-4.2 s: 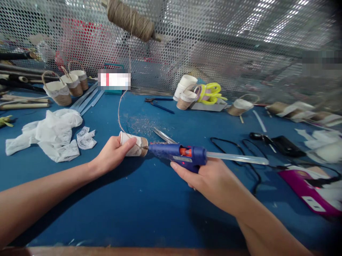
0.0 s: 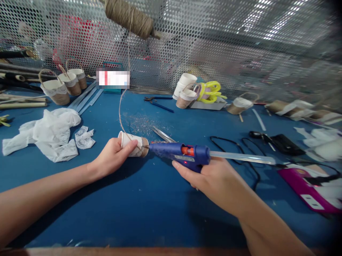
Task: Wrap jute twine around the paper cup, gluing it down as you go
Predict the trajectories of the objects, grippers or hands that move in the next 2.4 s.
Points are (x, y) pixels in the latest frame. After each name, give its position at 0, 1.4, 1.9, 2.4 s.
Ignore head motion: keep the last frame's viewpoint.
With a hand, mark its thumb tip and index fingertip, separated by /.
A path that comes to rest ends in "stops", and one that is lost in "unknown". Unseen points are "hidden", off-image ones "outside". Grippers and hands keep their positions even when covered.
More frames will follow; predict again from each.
blue hot glue gun: (183, 154) (183, 149) (185, 149) (183, 147)
left hand: (138, 141)/(139, 150) (139, 153)/(135, 162) (138, 153)/(134, 164) unknown
right hand: (193, 163)/(173, 163) (172, 157)/(183, 167) (173, 159)/(187, 168) (172, 156)/(183, 166)

